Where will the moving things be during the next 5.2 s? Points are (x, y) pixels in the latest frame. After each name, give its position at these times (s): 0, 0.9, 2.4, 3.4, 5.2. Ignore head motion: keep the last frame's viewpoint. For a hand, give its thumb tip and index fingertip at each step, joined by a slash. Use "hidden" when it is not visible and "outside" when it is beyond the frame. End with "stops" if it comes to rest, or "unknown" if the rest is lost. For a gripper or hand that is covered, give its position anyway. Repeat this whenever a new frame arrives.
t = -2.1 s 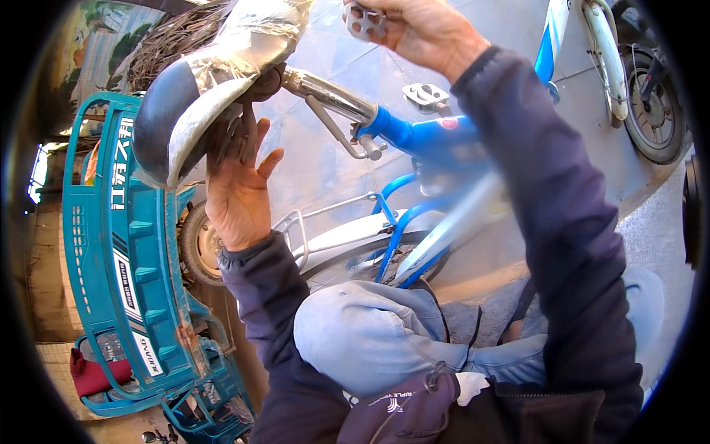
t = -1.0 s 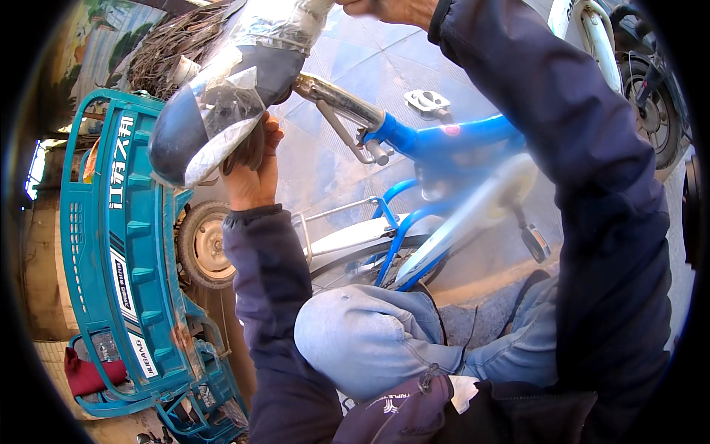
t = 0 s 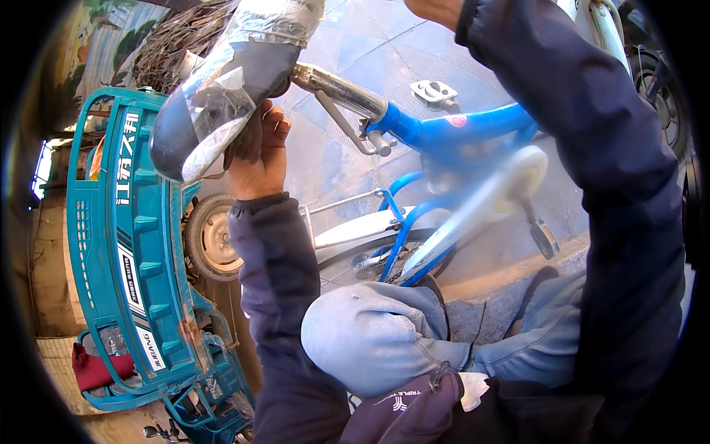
silver multi-hole wrench: hidden (294, 137) (296, 136) (369, 54) hidden
left hand: (227, 115)/(251, 95) (229, 114)/(247, 92) (229, 113)/(240, 93) (235, 107)/(251, 94) (217, 133)/(252, 127)
right hand: outside (284, 152)/(305, 147) (281, 151)/(299, 156) (370, 72)/(384, 75) (363, 81)/(370, 78)

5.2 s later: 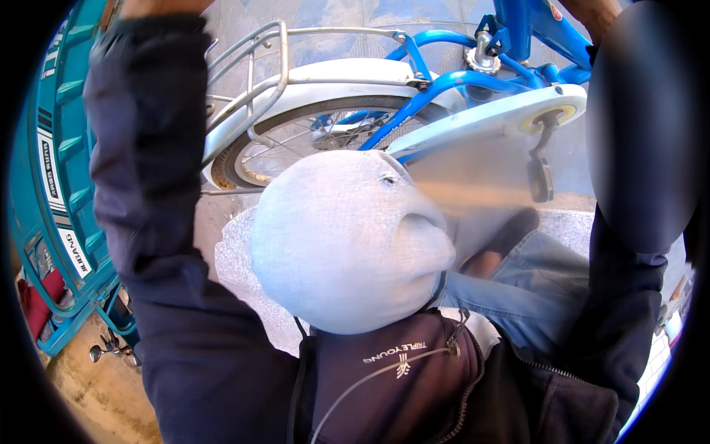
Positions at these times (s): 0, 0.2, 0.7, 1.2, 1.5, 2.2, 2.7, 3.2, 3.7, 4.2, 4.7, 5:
silver multi-hole wrench: hidden hidden hidden hidden hidden hidden hidden hidden hidden (596, 13) outside outside
blue and white bicycle: (544, 22) (544, 22) (544, 22) (544, 22) (544, 22) (544, 22) (521, 36) (520, 43) (519, 49) (542, 25) (542, 25) (510, 25)
right hand: outside outside outside outside outside outside outside (606, 17)/(602, 30) (585, 5)/(586, 18) outside outside outside/(522, 5)

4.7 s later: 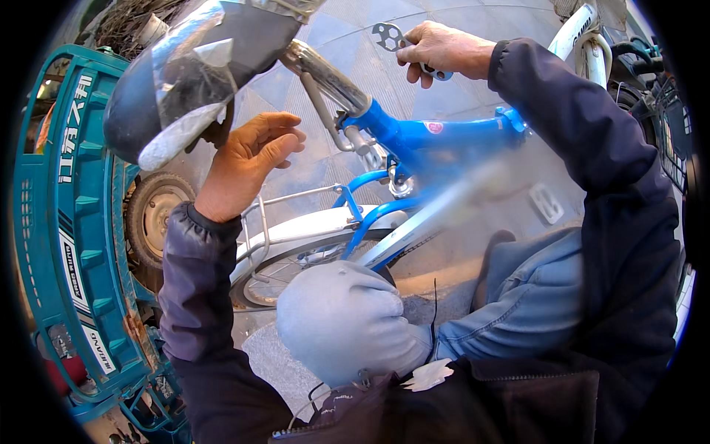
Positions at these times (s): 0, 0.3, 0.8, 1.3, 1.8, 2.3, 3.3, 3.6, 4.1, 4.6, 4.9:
silver multi-hole wrench: (410, 51) (425, 90) (429, 95) hidden hidden hidden hidden hidden hidden (506, 198) (506, 198)
blue and white bicycle: (430, 140) (419, 136) (430, 133) (424, 133) (416, 137) (417, 137) (418, 138) (420, 137) (425, 133) (426, 137) (431, 136)
left hand: (287, 138)/(295, 125) (336, 197)/(318, 189) (334, 190)/(315, 191) (328, 177)/(311, 189) (322, 178)/(300, 196) (319, 181)/(295, 200) (306, 188)/(297, 194) (312, 176)/(301, 194) (314, 174)/(300, 191) (317, 178)/(305, 195) (318, 177)/(307, 195)
right hand: (398, 54)/(405, 66) (422, 97)/(429, 104) (430, 106)/(434, 105) (446, 77)/(448, 87) (516, 178)/(518, 179) (488, 135)/(490, 124) (493, 196)/(494, 186) (499, 198)/(499, 188) (502, 210)/(504, 202) (497, 217)/(498, 208) (492, 218)/(493, 210)

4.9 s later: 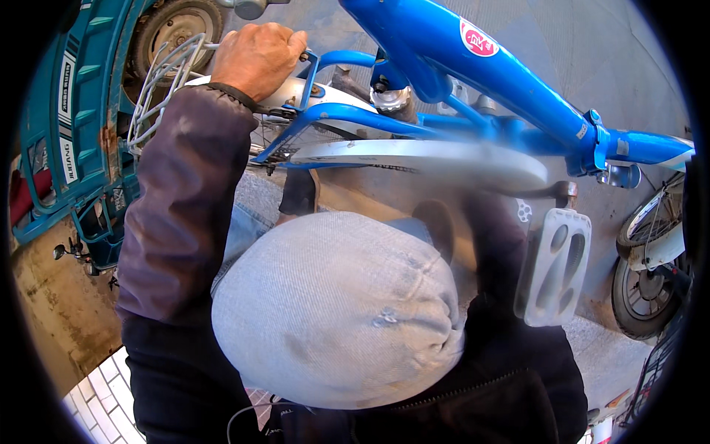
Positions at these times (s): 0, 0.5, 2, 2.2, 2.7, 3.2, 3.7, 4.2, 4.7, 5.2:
blue and white bicycle: (468, 58) (466, 55) (470, 58) (453, 52) (454, 63) (454, 63) (464, 66) stops
left hand: (304, 37)/(286, 53) (307, 40)/(290, 52) (353, 6)/(343, 3) outside outside outside unknown
right hand: (495, 206)/(503, 198) (487, 197)/(495, 189) (632, 161)/(637, 169) unknown

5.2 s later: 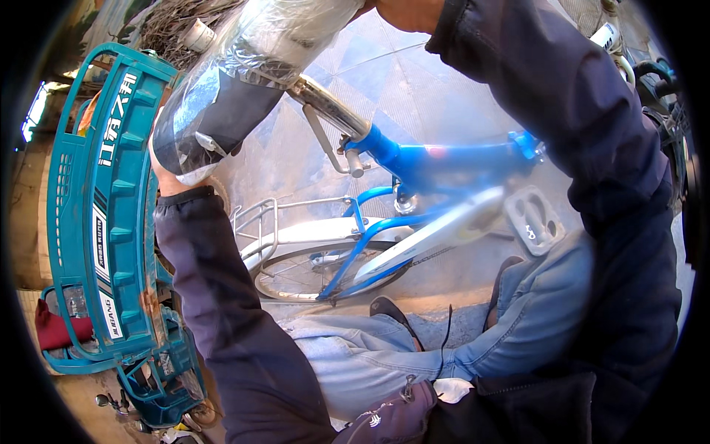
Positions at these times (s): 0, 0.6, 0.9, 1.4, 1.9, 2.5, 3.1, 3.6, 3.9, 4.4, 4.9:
silver multi-hole wrench: (528, 232) (528, 232) (528, 232) (528, 232) (528, 232) (528, 232) (519, 229) (517, 228) (516, 227) (514, 228) hidden
blue and white bicycle: (433, 164) (433, 164) (433, 164) (433, 164) (433, 164) (433, 164) (436, 157) (433, 154) (405, 152) (388, 156) (394, 155)
taped black bicycle saddle: (242, 80) (243, 85) (246, 83) (247, 79) (235, 85) (235, 65) stops
left hand: (167, 118)/(185, 96) (182, 130)/(191, 110) (163, 129)/(182, 102) (160, 124)/(173, 109) (157, 138)/(168, 118) (335, 162)/(338, 166) (335, 197)/(339, 192) (333, 191)/(333, 193) (320, 189)/(321, 192) (341, 187)/(335, 188) (345, 193)/(340, 190)
right hand: outside outside outside outside outside (497, 30)/(489, 39) (602, 178)/(592, 185) (533, 222)/(535, 219) (528, 226)/(528, 224) (524, 229)/(523, 225) (520, 236)/(521, 231)

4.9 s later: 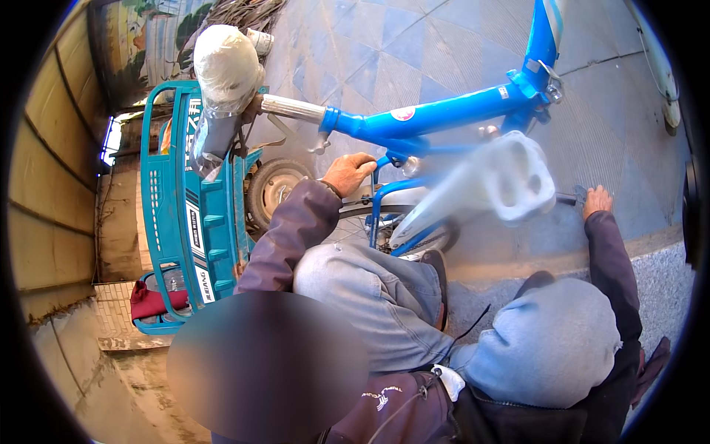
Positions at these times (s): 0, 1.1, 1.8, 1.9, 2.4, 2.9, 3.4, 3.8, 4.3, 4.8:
silver multi-hole wrench: hidden (314, 93) (315, 112) (318, 112) (311, 114) (296, 134) (306, 123) (300, 120) (285, 127) (272, 136)
blue and white bicycle: (402, 124) (387, 125) stops
left hand: (373, 165)/(374, 163) (265, 99)/(287, 73) (250, 120)/(268, 87) (251, 118)/(268, 85) (252, 117)/(265, 87) (258, 112)/(272, 84) (252, 117)/(269, 86) (251, 118)/(265, 88) (257, 118)/(271, 87) (252, 122)/(266, 94)
right hand: (590, 201)/(591, 195) (296, 109)/(315, 115) (293, 128)/(301, 133) (292, 131)/(299, 133) (289, 137)/(297, 138) (277, 156)/(295, 161) (290, 147)/(311, 139) (286, 140)/(308, 136) (273, 149)/(297, 144) (263, 159)/(285, 153)

